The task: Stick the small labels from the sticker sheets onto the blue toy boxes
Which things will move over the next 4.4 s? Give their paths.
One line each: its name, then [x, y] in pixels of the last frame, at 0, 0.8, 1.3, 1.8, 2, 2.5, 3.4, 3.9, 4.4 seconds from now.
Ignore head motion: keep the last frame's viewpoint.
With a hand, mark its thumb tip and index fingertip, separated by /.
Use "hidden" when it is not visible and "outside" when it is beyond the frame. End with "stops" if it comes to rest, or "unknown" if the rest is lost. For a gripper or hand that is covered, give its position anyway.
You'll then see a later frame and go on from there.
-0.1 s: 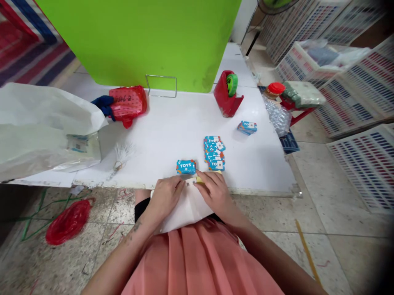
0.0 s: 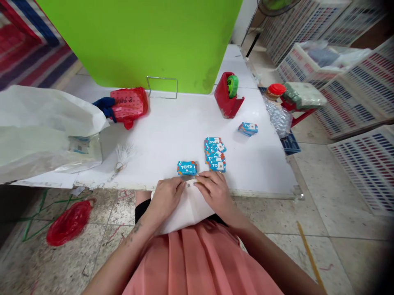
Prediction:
flat blue toy box: [187, 168] [187, 168] [187, 168] [187, 168] [187, 168] [192, 160] [229, 166] stops
small white label: [193, 182] [192, 167] [191, 166] [191, 166] [191, 167] [196, 161] [234, 165] stops
small white label: hidden hidden hidden hidden hidden hidden [193, 188] [188, 186] [194, 167]
left hand: [184, 183]/[183, 192] [190, 196]/[191, 194] [187, 193]/[190, 191] [189, 188]/[191, 188] [191, 193]/[191, 192] [190, 197]/[189, 197] [186, 187]/[186, 190] [183, 183]/[183, 194] [188, 192]/[187, 194]
right hand: [198, 184]/[194, 179] [193, 163]/[192, 165] [192, 163]/[192, 165] [191, 165]/[191, 166] [191, 164]/[193, 165] [196, 158]/[200, 159] [198, 187]/[193, 184] [198, 193]/[191, 188] [196, 164]/[193, 165]

